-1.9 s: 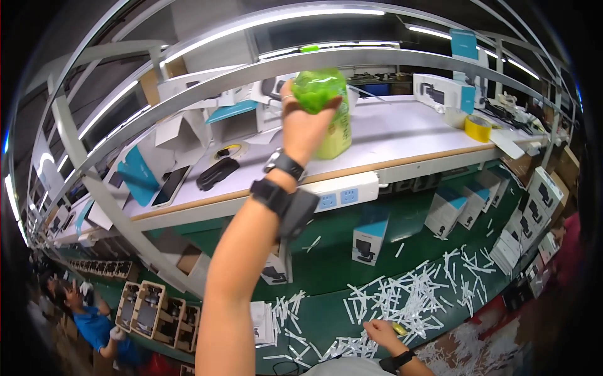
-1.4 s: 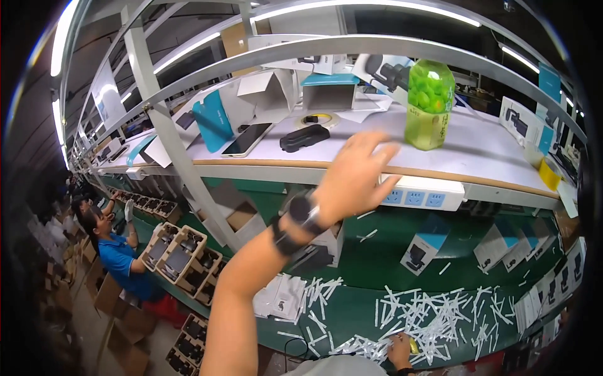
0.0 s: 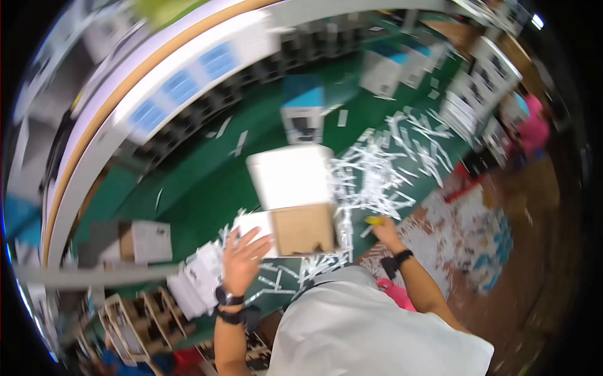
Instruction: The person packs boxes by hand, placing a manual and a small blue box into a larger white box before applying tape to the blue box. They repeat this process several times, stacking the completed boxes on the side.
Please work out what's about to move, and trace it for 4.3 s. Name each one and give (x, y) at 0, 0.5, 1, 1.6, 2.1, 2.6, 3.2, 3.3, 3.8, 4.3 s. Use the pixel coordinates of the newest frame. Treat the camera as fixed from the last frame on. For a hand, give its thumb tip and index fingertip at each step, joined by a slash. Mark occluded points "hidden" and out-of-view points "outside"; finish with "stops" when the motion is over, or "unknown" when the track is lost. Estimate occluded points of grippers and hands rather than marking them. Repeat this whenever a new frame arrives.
white product box with blue lid: (301, 227) (339, 226) (288, 242) (295, 235) (295, 235) (307, 226) stops
small yellow utility knife: (375, 221) (394, 219) (379, 230) (361, 242) (358, 244) hidden hidden hidden (352, 218) hidden
white paper manual: hidden (211, 271) (210, 279) (252, 246) (263, 243) hidden hidden hidden hidden hidden
left hand: (257, 256)/(269, 247) (228, 266)/(222, 258) (214, 284)/(213, 289) (270, 254)/(247, 247) (271, 248)/(250, 231) (290, 241)/(283, 231) (294, 244)/(275, 225) (319, 251)/(300, 222) (328, 258)/(317, 226) (328, 257)/(317, 226)
right hand: (372, 226)/(372, 223) (389, 226)/(383, 213) (311, 249)/(318, 227) (351, 247)/(348, 239) (344, 257)/(340, 230) (327, 234)/(336, 216) (353, 239)/(343, 217) (345, 241)/(335, 224) (345, 220)/(348, 211) (342, 212)/(346, 214)

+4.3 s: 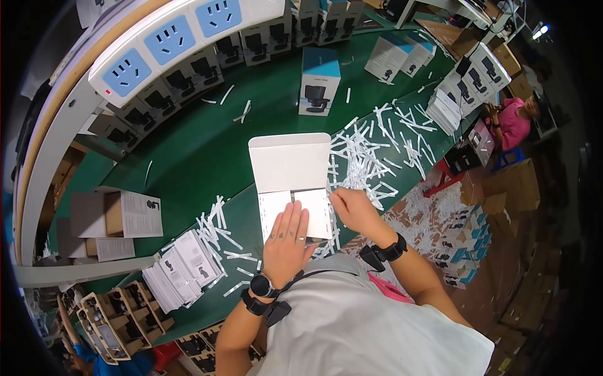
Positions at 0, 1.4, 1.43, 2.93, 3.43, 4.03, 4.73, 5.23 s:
white product box with blue lid: (295, 213) (286, 200) (289, 199) (289, 217) (294, 218) (306, 209) (311, 202) (303, 151)
left hand: (314, 245)/(306, 211) (297, 247)/(295, 229) (297, 247)/(295, 228) (301, 250)/(292, 236) (298, 240)/(268, 215) (303, 247)/(298, 215) (306, 234)/(303, 196) (280, 187)/(274, 140)
right hand: (331, 198)/(335, 200) (247, 216)/(254, 204) (250, 216)/(257, 205) (286, 232)/(289, 225) (364, 210)/(374, 184) (337, 233)/(335, 220) (318, 235)/(310, 196) (339, 179)/(336, 166)

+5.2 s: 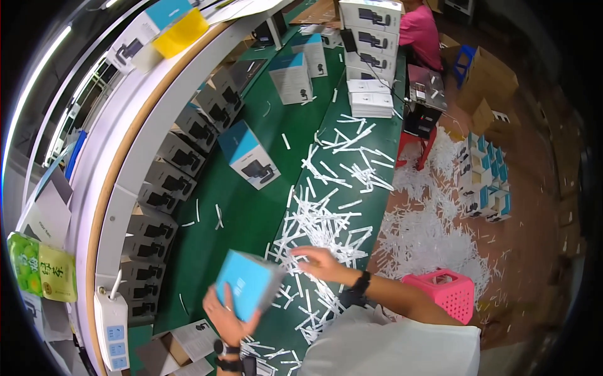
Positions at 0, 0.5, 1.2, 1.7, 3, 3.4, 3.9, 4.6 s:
white product box with blue lid: (247, 284) (209, 233) stops
white product box with blue lid: (186, 345) (186, 345) (241, 310) (254, 309) (247, 324) (253, 318) (254, 315) (256, 329)
small yellow utility knife: hidden hidden (282, 294) (287, 300) hidden (259, 297) hidden hidden
white paper manual: hidden hidden outside (247, 359) hidden hidden hidden hidden
left hand: (257, 308)/(225, 284) (199, 258)/(179, 251) (258, 328)/(248, 320) (258, 356)/(251, 362) (274, 336)/(243, 331) (277, 331)/(251, 323) (279, 328)/(263, 324) (287, 345)/(263, 331)
right hand: (300, 269)/(292, 259) (332, 291)/(331, 292) (276, 307)/(262, 288) (280, 309)/(276, 298) (262, 324)/(252, 321) (253, 300)/(252, 297) (232, 336)/(230, 329) (205, 280)/(220, 297)

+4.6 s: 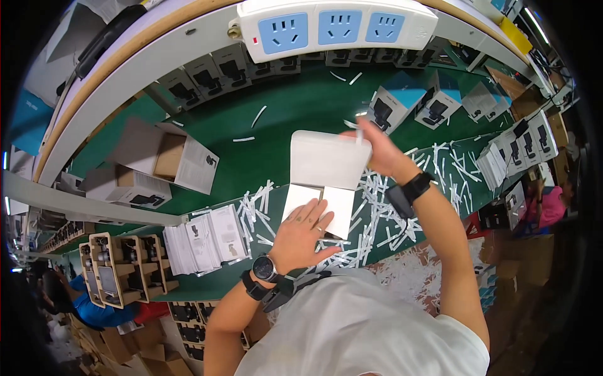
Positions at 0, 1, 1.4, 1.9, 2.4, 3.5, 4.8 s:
white product box with blue lid: (318, 207) (321, 215) (323, 207) (322, 203) (328, 206) (354, 123) (366, 118)
white product box with blue lid: (184, 161) (184, 161) (184, 161) (184, 161) (184, 161) (204, 147) (321, 196)
small yellow utility knife: hidden (400, 193) (360, 236) (350, 247) (349, 216) hidden (389, 224)
left hand: (332, 247)/(331, 214) (311, 239)/(289, 206) (302, 240)/(293, 216) (315, 244)/(325, 219) (320, 243)/(303, 187) (212, 154)/(203, 148) (220, 230)/(220, 233)
right hand: (354, 125)/(334, 149) (383, 204)/(392, 175) (344, 234)/(346, 218) (352, 239)/(342, 228) (332, 238)/(330, 198) (354, 127)/(372, 107) (375, 225)/(374, 218)

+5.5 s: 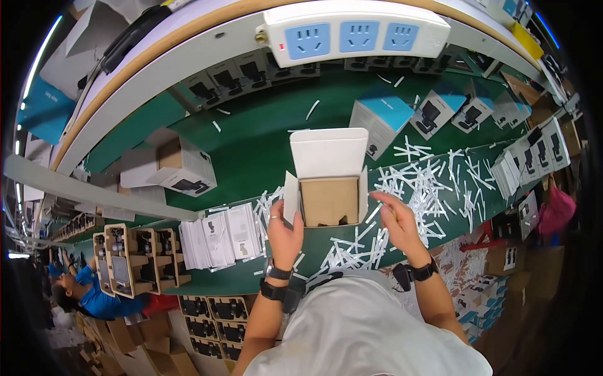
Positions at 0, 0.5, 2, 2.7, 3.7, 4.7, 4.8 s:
white product box with blue lid: (329, 200) (328, 199) (337, 206) (336, 213) (338, 205) (340, 199) (340, 197)
small yellow utility knife: (390, 209) (376, 191) (391, 164) (336, 215) (378, 236) (367, 213) (370, 210)
left hand: (300, 215)/(283, 200) (340, 228)/(338, 199) (346, 241)/(347, 209) (334, 241)/(331, 220) (325, 238)/(323, 212) (335, 230)/(330, 188) (328, 229)/(326, 180)
right hand: (381, 209)/(373, 200) (367, 188)/(370, 183) (381, 140)/(372, 145) (324, 225)/(330, 217) (360, 237)/(364, 219) (348, 233)/(346, 194) (350, 228)/(348, 189)

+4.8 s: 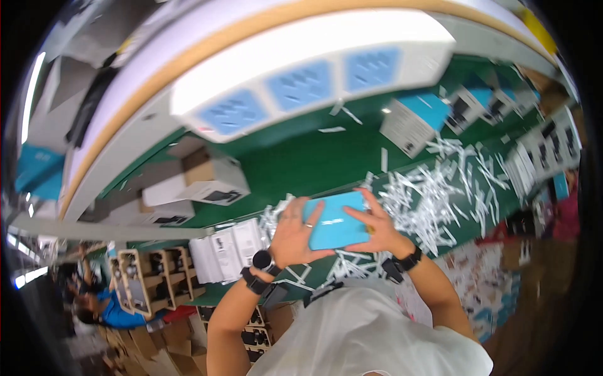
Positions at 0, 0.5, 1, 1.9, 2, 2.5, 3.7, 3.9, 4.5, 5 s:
white product box with blue lid: (335, 221) (357, 134) (342, 221) (324, 232) (324, 232) (326, 229) (328, 227) (328, 228) (324, 234) (325, 229)
small yellow utility knife: (370, 228) hidden hidden (393, 253) (390, 254) hidden hidden (373, 157) (339, 239) (406, 213)
white paper manual: hidden hidden (241, 251) (283, 246) (291, 240) hidden hidden hidden hidden hidden
left hand: (328, 249)/(323, 202) (226, 169)/(224, 169) (323, 262)/(326, 255) (290, 260)/(276, 253) (294, 256)/(281, 248) (338, 256)/(332, 229) (340, 253)/(339, 231) (342, 254)/(341, 229) (328, 259)/(326, 243) (326, 251)/(307, 222)
right hand: (350, 246)/(347, 208) (379, 127)/(393, 109) (379, 219)/(384, 203) (380, 257)/(378, 246) (378, 257)/(377, 246) (361, 248)/(357, 230) (325, 202)/(328, 196) (376, 127)/(362, 143) (327, 251)/(334, 239) (389, 230)/(405, 194)

